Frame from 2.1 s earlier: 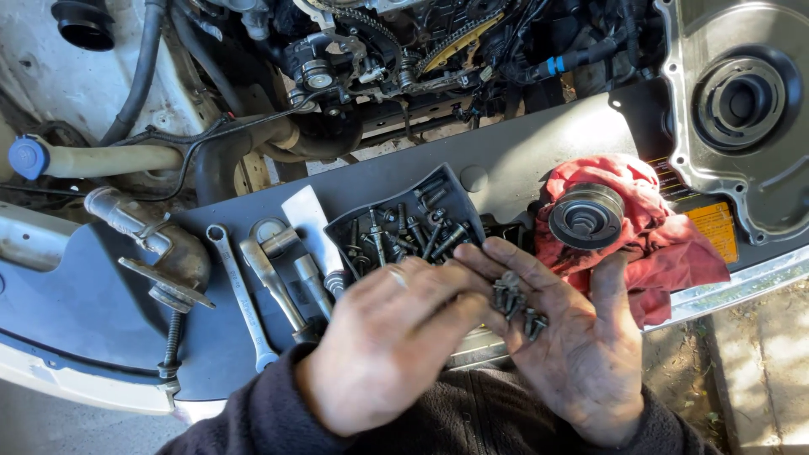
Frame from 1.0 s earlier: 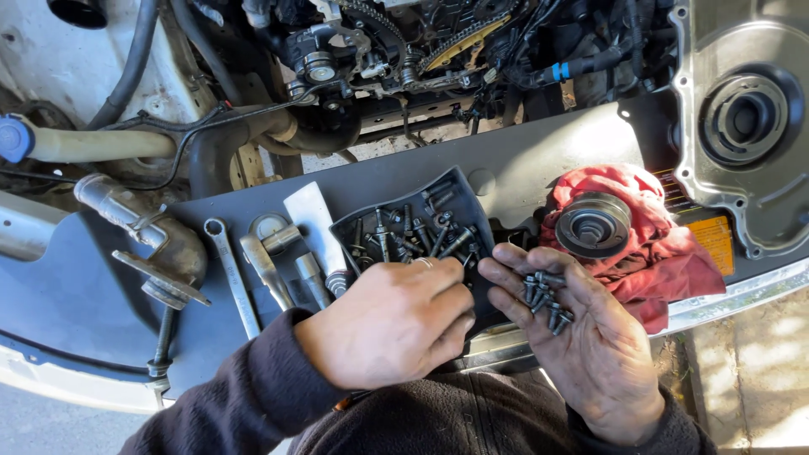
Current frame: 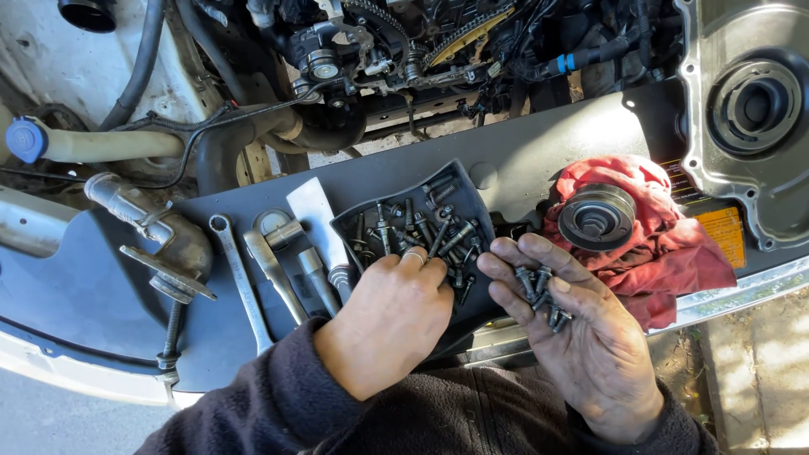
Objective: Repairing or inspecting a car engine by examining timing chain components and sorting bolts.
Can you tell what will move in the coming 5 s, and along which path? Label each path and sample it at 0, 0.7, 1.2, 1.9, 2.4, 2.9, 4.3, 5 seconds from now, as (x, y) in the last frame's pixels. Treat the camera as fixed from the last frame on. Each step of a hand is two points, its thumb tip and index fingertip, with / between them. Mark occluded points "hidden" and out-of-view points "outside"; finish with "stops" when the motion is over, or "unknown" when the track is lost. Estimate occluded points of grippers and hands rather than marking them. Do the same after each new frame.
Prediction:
handful of short bolts: (542, 294) (529, 304) (538, 297) (539, 298) (519, 304) (542, 296) (534, 298) (535, 322)
left hand: (436, 310)/(427, 305) (491, 328)/(507, 302) (425, 309)/(415, 304) (417, 341)/(407, 337) (470, 317)/(483, 307) (423, 329)/(413, 323) (440, 331)/(430, 328) (508, 317)/(523, 283)
right hand: (560, 289)/(527, 241) (561, 273)/(498, 257) (592, 259)/(515, 245) (570, 271)/(518, 246) (563, 265)/(494, 256) (576, 262)/(523, 243) (569, 269)/(514, 251) (545, 271)/(496, 255)

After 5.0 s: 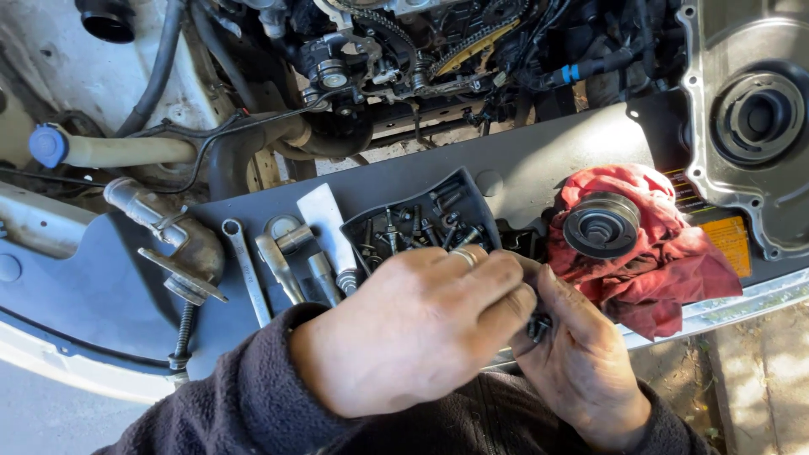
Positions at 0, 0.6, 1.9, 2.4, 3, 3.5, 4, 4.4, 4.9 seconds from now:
handful of short bolts: (537, 325) (539, 298) (534, 292) (531, 291) (532, 294) (535, 295) (543, 295) (555, 290) (561, 286)
left hand: (508, 318)/(523, 285) (426, 333)/(414, 332) (439, 334)/(430, 327) (465, 347)/(466, 332) (427, 334)/(413, 331) (451, 300)/(449, 291) (439, 326)/(440, 314) (454, 290)/(446, 290) (464, 277)/(466, 271)
right hand: (548, 274)/(498, 258) (568, 270)/(519, 254) (562, 266)/(515, 251) (560, 265)/(513, 250) (559, 266)/(515, 254) (562, 268)/(516, 254) (572, 268)/(529, 252) (586, 265)/(546, 248) (593, 261)/(554, 239)

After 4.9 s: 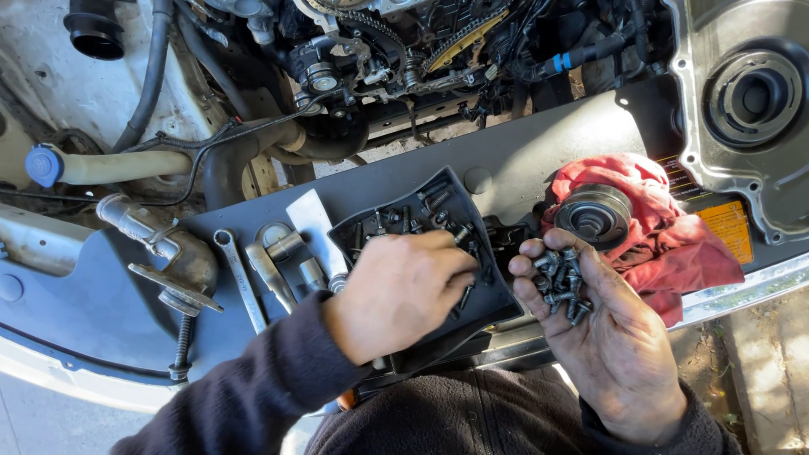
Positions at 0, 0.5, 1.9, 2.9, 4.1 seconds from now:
left hand: (463, 275)/(465, 269) (413, 316)/(399, 326) (450, 309)/(443, 302) (418, 326)/(403, 334) (425, 341)/(404, 342)
right hand: (594, 256)/(552, 235) (592, 254)/(550, 239) (586, 260)/(543, 246) (584, 260)/(544, 245) (576, 262)/(535, 246)

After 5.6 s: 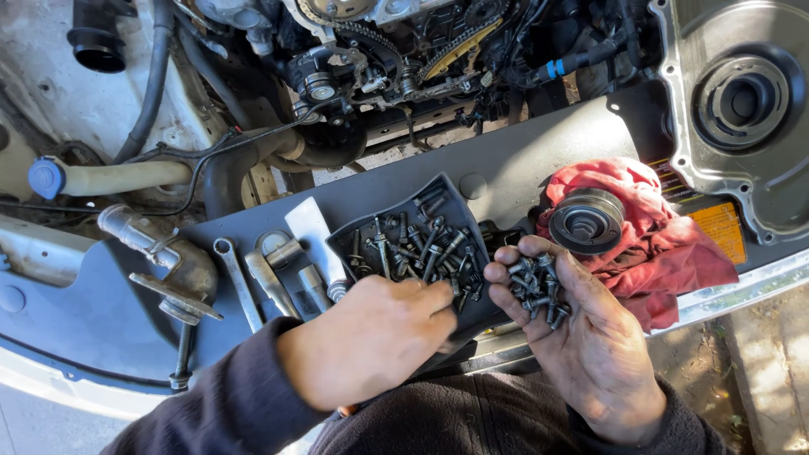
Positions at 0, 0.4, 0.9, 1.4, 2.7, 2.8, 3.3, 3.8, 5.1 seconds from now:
handful of short bolts: (538, 288) (546, 291) (542, 293) (519, 301) (550, 280) (553, 276) (570, 264) (548, 277) (565, 285)
left hand: (442, 341)/(431, 335) (430, 278)/(411, 285) (406, 325)/(393, 331) (495, 327)/(466, 320) (412, 274)/(417, 262) (419, 305)/(421, 287) (459, 325)/(452, 317) (469, 313)/(459, 312) (401, 367)/(381, 350)
right hand: (569, 261)/(527, 249) (580, 256)/(537, 253) (575, 257)/(531, 257) (545, 265)/(500, 263) (582, 245)/(544, 244) (585, 238)/(549, 235) (612, 224)/(567, 215) (585, 242)/(541, 235) (583, 248)/(551, 254)

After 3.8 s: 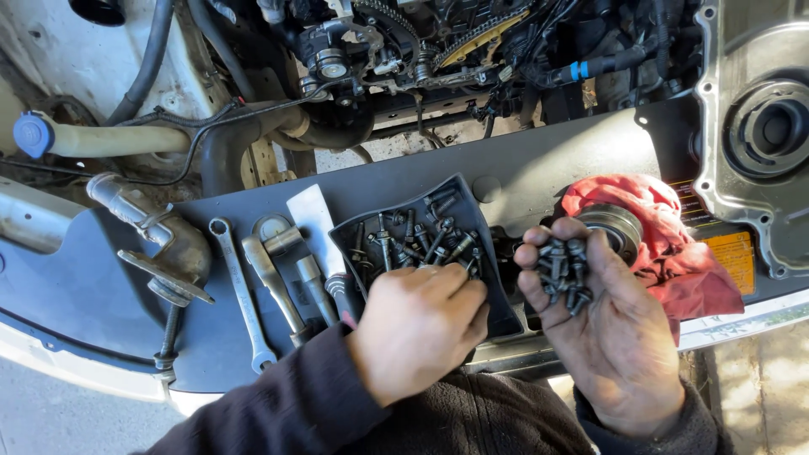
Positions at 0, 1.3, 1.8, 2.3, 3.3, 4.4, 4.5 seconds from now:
handful of short bolts: (564, 272) (579, 281) (576, 282) (583, 285) (594, 274) (541, 234) (530, 240)
left hand: (479, 303)/(469, 302) (407, 354)/(386, 336) (416, 308)/(427, 254) (374, 327)/(379, 295) (431, 294)/(437, 265) (374, 201)/(375, 173) (349, 161)/(350, 136)
right hand: (604, 239)/(560, 229) (599, 245)/(568, 249) (596, 250)/(563, 252) (604, 250)/(570, 252) (617, 240)/(585, 243) (565, 204)/(527, 215) (545, 216)/(526, 223)

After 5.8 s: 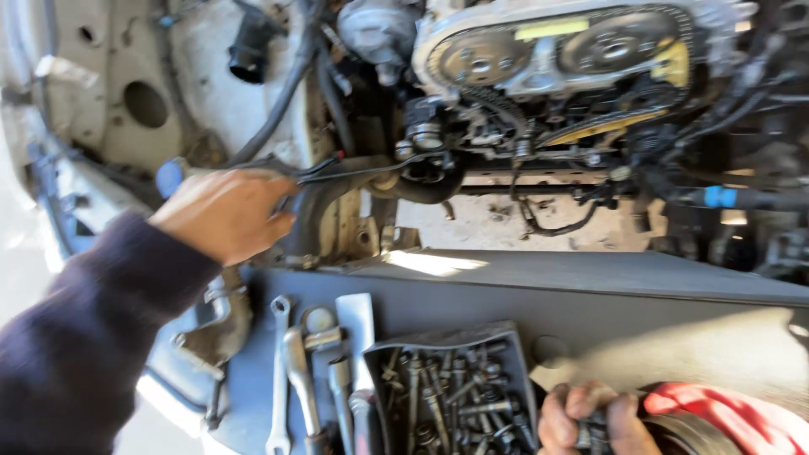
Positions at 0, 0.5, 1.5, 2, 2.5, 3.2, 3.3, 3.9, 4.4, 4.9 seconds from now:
handful of short bolts: (593, 434) (585, 430) outside outside outside (618, 395) (608, 397) hidden hidden hidden
round metal idler pulley: (689, 436) (689, 436) (689, 436) (716, 416) (427, 368) (407, 383) (407, 383) hidden hidden hidden
left hand: (282, 220)/(286, 193) (204, 316)/(162, 253) (383, 405)/(389, 342) (673, 449)/(739, 364) (433, 405)/(436, 310) (403, 237)/(414, 210) (415, 205)/(416, 196) (481, 196)/(487, 187) (497, 189)/(502, 172) (480, 185)/(495, 171)
right hand: (627, 400)/(579, 414) (618, 393)/(572, 400) (648, 436)/(595, 447) outside outside (654, 365)/(608, 368) (640, 366)/(595, 375) unknown

